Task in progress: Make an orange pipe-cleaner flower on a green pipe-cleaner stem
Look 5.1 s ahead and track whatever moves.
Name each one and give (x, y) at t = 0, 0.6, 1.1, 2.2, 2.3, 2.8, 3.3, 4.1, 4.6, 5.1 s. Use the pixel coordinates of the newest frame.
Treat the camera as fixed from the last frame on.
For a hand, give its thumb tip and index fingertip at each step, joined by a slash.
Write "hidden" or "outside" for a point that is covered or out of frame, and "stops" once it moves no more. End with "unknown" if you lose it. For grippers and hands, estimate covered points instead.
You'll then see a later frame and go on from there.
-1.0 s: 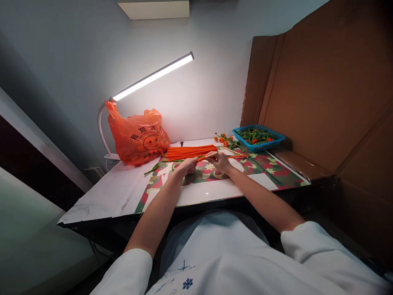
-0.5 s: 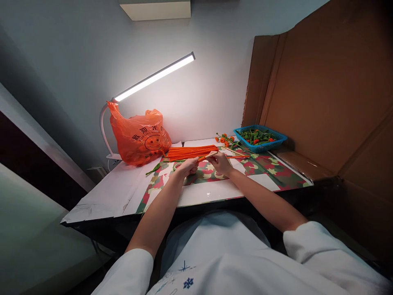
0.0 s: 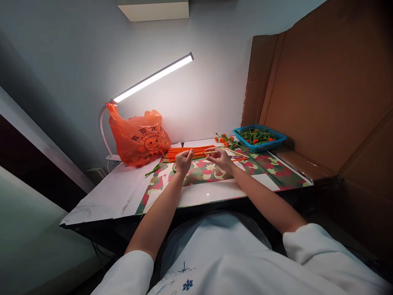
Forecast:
orange pipe cleaner: (201, 154) (203, 156) (203, 157) (201, 154) (202, 154) (203, 163) (200, 155) (204, 159) (205, 157) (198, 151)
thin wooden stick: (208, 152) (206, 155) (205, 157) (207, 152) (207, 152) (208, 164) (205, 155) (210, 159) (210, 154) (204, 149)
left hand: (193, 150)/(186, 160) (197, 153)/(190, 161) (199, 155)/(192, 162) (193, 151)/(187, 160) (194, 152)/(187, 160) (197, 160)/(191, 164) (191, 152)/(187, 161) (196, 157)/(189, 162) (193, 156)/(189, 163) (187, 155)/(182, 161)
right hand: (205, 157)/(205, 152) (206, 156)/(205, 158) (207, 160)/(208, 161) (208, 158)/(209, 159) (209, 157)/(210, 161) (208, 159)/(211, 162) (206, 156)/(208, 161) (210, 153)/(215, 159) (212, 150)/(215, 155) (205, 157)/(207, 164)

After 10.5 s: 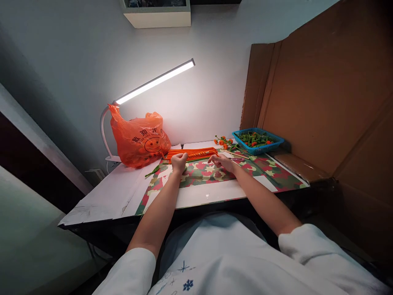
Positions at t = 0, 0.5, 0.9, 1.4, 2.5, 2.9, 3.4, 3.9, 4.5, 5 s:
orange pipe cleaner: (198, 155) (203, 161) (200, 157) (202, 160) (200, 158) (200, 156) (201, 156) (200, 158) (202, 160) (203, 163)
thin wooden stick: (204, 154) (208, 161) (205, 156) (207, 160) (206, 157) (206, 155) (207, 155) (209, 157) (212, 158) (213, 165)
left hand: (186, 156)/(181, 161) (190, 158)/(185, 164) (187, 157)/(182, 162) (190, 158)/(185, 163) (187, 156)/(185, 163) (188, 157)/(184, 163) (189, 157)/(186, 163) (197, 154)/(191, 164) (205, 157)/(202, 165) (203, 161)/(201, 167)
right hand: (210, 157)/(212, 164) (211, 154)/(216, 159) (208, 159)/(212, 164) (209, 159)/(214, 162) (210, 158)/(214, 162) (208, 158)/(209, 157) (210, 153)/(216, 158) (203, 158)/(207, 163) (201, 162)/(203, 162) (206, 162)/(213, 165)

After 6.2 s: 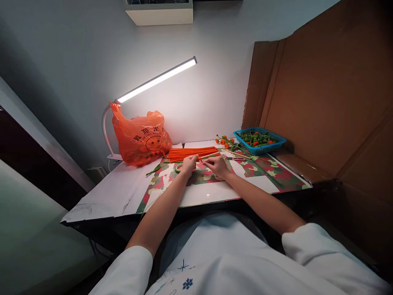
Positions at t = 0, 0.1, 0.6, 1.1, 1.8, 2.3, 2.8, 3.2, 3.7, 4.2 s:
orange pipe cleaner: (200, 159) (199, 158) (205, 165) (201, 159) (202, 159) (204, 166) (203, 164) (204, 163) (205, 165) (205, 167)
thin wooden stick: (209, 156) (209, 154) (215, 171) (209, 161) (213, 158) (214, 172) (213, 168) (214, 167) (214, 168) (212, 170)
left hand: (198, 154)/(196, 160) (199, 153)/(195, 160) (205, 162)/(200, 168) (198, 155)/(195, 163) (200, 156)/(196, 162) (202, 162)/(196, 166) (201, 158)/(195, 163) (202, 158)/(195, 163) (203, 160)/(196, 164) (203, 162)/(196, 165)
right hand: (201, 162)/(203, 166) (202, 161)/(205, 166) (205, 164)/(211, 166) (204, 160)/(207, 164) (204, 161)/(206, 165) (205, 170)/(208, 171) (209, 159)/(207, 165) (209, 163)/(207, 166) unknown

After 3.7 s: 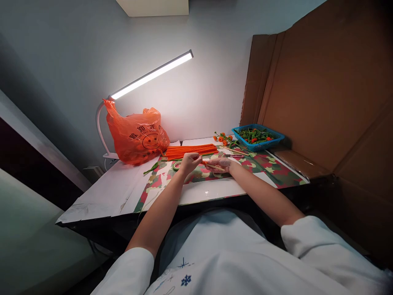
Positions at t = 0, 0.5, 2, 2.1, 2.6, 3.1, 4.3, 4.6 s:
orange pipe cleaner: (203, 162) (203, 164) (202, 158) (202, 158) (197, 154) stops
thin wooden stick: (212, 166) (210, 168) (208, 161) (208, 161) (205, 158) (206, 157) (207, 160) (207, 160)
left hand: (201, 157)/(194, 162) (201, 160)/(194, 163) (196, 153)/(190, 160) (197, 153)/(191, 161) (186, 144)/(190, 142) (185, 145)/(186, 145) (186, 144)/(189, 147) (187, 144)/(190, 148)

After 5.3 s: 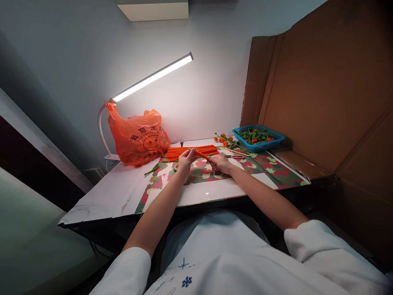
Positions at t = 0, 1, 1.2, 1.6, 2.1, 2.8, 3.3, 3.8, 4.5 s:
orange pipe cleaner: (201, 154) (205, 154) (206, 155) (207, 161) stops
left hand: (194, 148)/(195, 151) (197, 151)/(197, 153) (197, 151)/(198, 154) (203, 163)/(201, 164) (204, 162)/(204, 166) (206, 165)/(202, 167) (206, 166)/(202, 168) (206, 164)/(202, 167) (205, 161)/(201, 169)
right hand: (205, 156)/(208, 162) (213, 149)/(215, 160) (211, 154)/(216, 162) (209, 162)/(215, 165) stops

